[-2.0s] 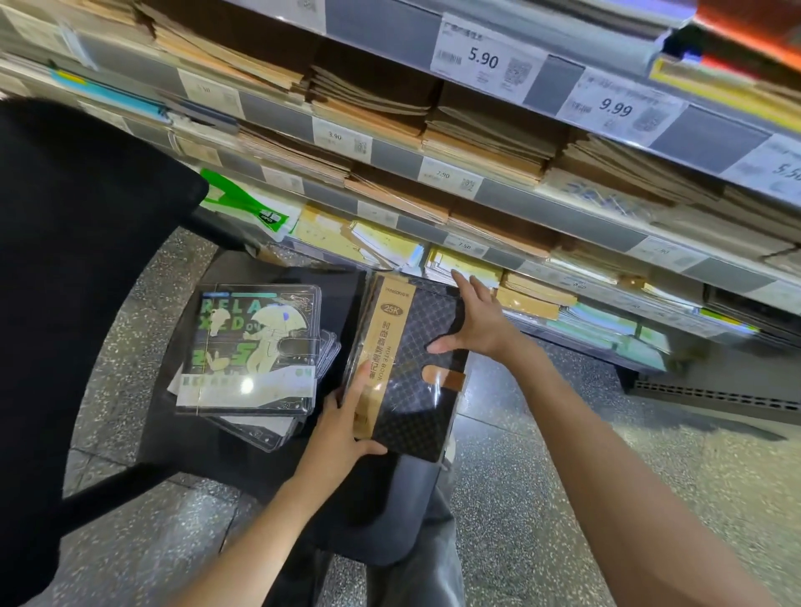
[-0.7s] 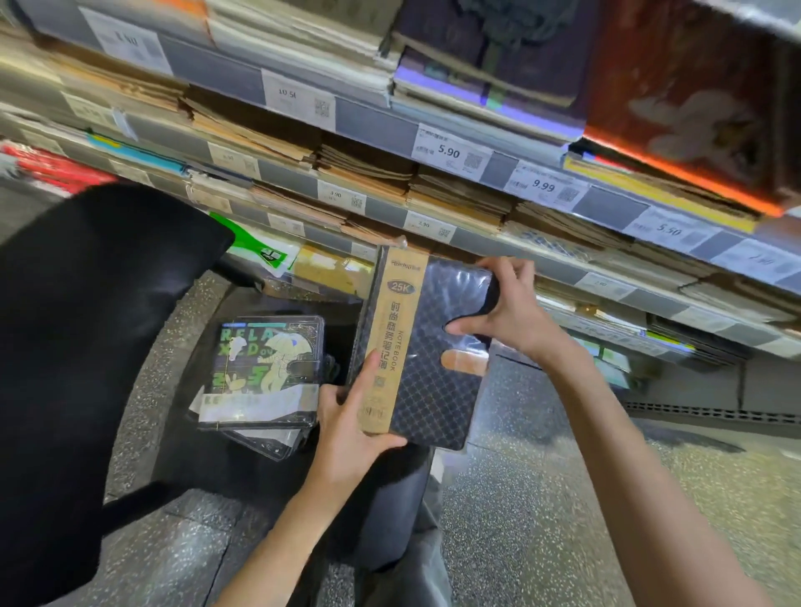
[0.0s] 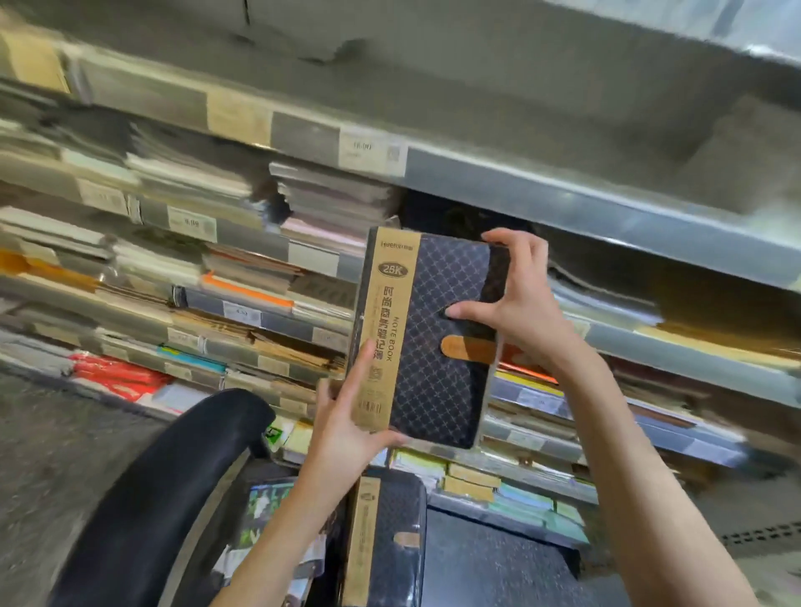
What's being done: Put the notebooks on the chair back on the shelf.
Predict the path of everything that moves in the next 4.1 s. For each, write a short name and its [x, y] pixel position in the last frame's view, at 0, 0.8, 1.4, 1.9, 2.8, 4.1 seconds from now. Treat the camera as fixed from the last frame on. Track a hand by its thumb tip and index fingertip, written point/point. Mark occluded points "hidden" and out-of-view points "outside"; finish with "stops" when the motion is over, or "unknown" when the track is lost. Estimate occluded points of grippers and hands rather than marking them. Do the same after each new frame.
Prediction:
dark checkered notebooks with tan band: [427, 338] [666, 39] outside outside outside outside
left hand: [413, 431]/[368, 330] [590, 234]/[541, 6] outside outside outside [471, 213]/[486, 166]
right hand: [446, 312]/[479, 239] outside outside outside outside [522, 234]/[542, 187]

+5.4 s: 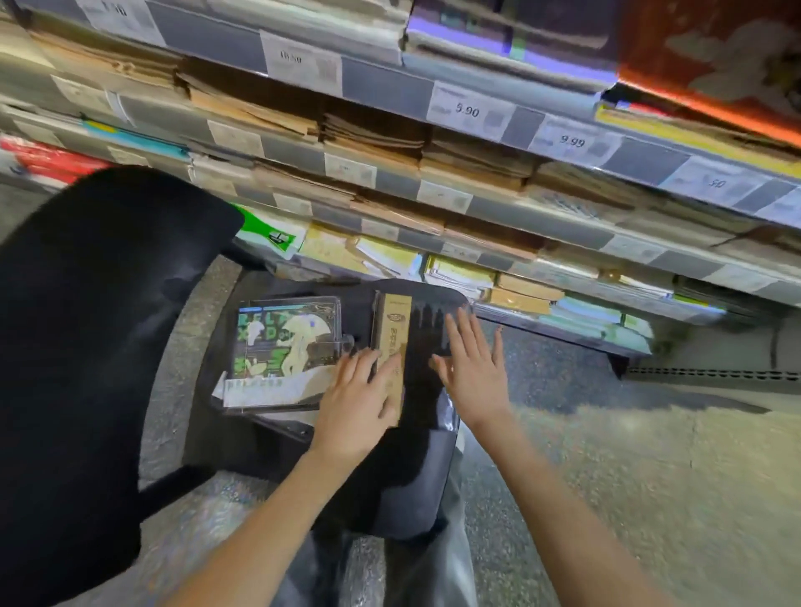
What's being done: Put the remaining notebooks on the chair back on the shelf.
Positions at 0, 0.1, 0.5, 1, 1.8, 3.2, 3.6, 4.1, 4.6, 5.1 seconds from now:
dark checkered notebooks with tan band: [416, 357] [416, 357] [416, 359] [415, 361] [442, 329] hidden hidden hidden hidden hidden
left hand: [388, 406]/[393, 360] [393, 407]/[395, 369] [394, 418]/[395, 366] [409, 420]/[391, 359] [431, 407]/[410, 326] unknown
right hand: [434, 353]/[449, 319] [434, 359]/[447, 324] [434, 368]/[456, 327] [427, 370]/[443, 329] [451, 331]/[470, 296] unknown

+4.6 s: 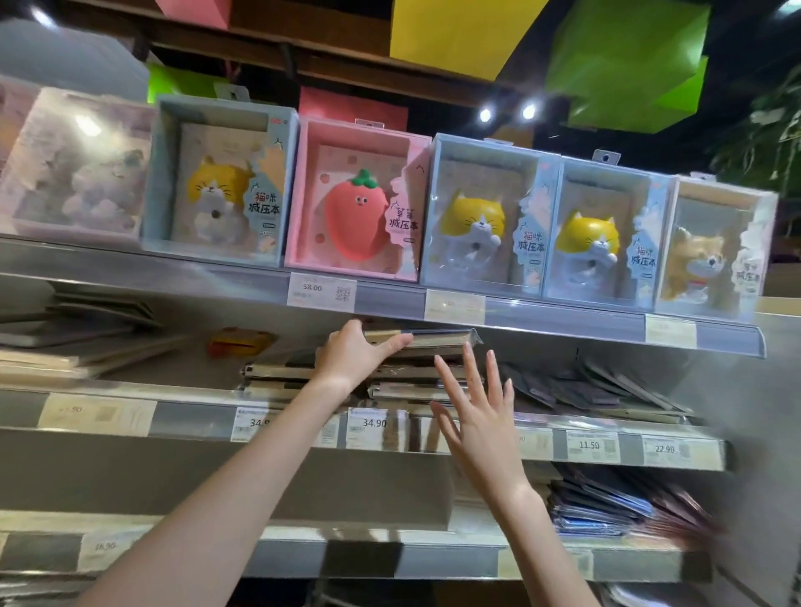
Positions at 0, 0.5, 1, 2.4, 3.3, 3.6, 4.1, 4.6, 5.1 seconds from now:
left hand: [410, 333]/[365, 334] [396, 341]/[366, 347] [330, 402]/[328, 364] outside outside outside outside outside outside
right hand: [435, 402]/[439, 355] [441, 416]/[449, 367] [368, 470]/[388, 418] outside outside outside outside outside outside

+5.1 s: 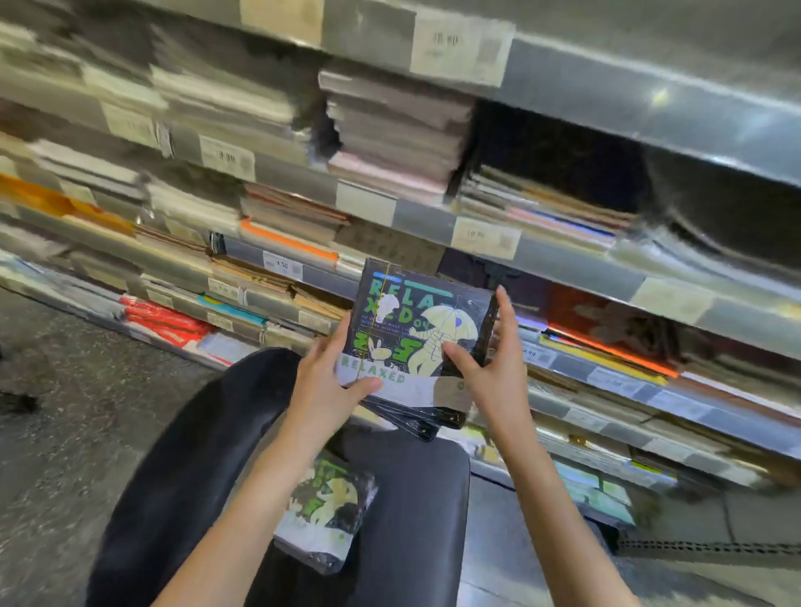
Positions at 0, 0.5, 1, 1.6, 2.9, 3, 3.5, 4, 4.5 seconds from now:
RELAXED cartoon notebooks with blue label: [414, 342] [606, 36] hidden outside outside stops
left hand: [379, 374]/[345, 306] [484, 157]/outside unknown
right hand: [445, 341]/[498, 284] [654, 52]/outside unknown

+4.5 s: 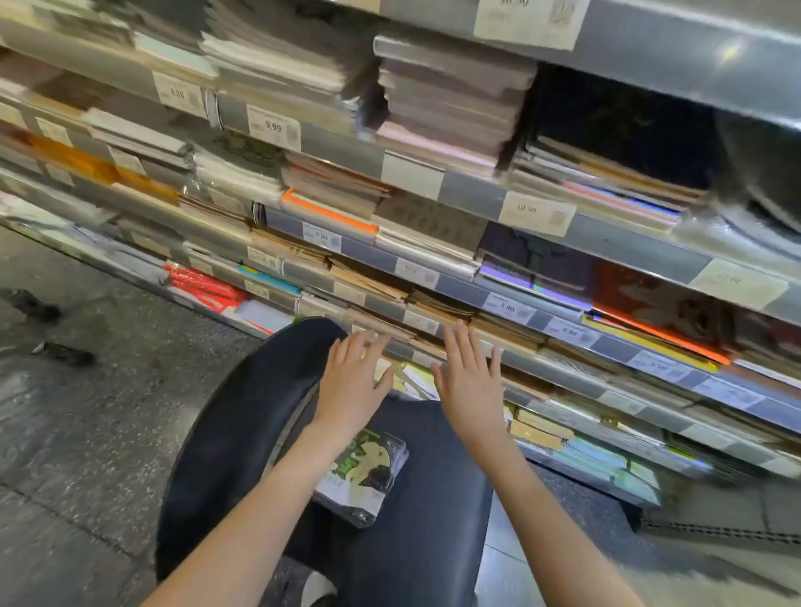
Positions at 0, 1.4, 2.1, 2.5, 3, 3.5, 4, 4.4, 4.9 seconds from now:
RELAXED cartoon notebooks with purple label: [359, 471] [353, 461] [384, 431] [412, 369] [515, 208] outside hidden hidden hidden
left hand: [390, 364]/[388, 331] [336, 500]/[315, 445] [367, 470]/[338, 410] [394, 404]/[352, 339] [462, 276]/[396, 158] outside unknown
right hand: [433, 367]/[448, 331] [374, 455]/[391, 436] [407, 419]/[426, 394] [439, 354]/[459, 322] [552, 194]/[593, 137] outside unknown

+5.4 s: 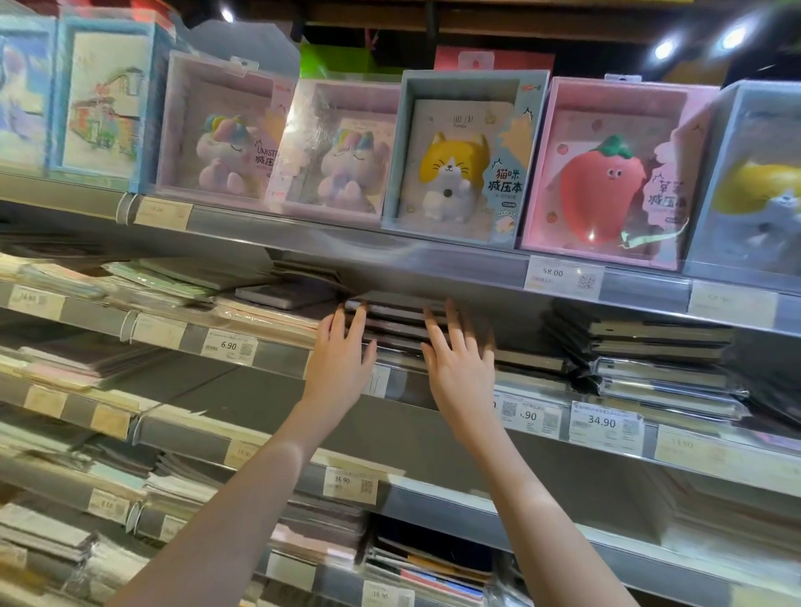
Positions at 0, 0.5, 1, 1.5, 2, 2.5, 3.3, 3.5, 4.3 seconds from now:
left hand: [372, 334]/[356, 298] [368, 377]/[359, 339] [353, 438]/[346, 395] [327, 550]/[322, 501] outside outside outside outside outside
right hand: [427, 343]/[429, 322] [419, 376]/[431, 352] [396, 435]/[406, 402] [360, 551]/[369, 512] outside outside outside outside outside

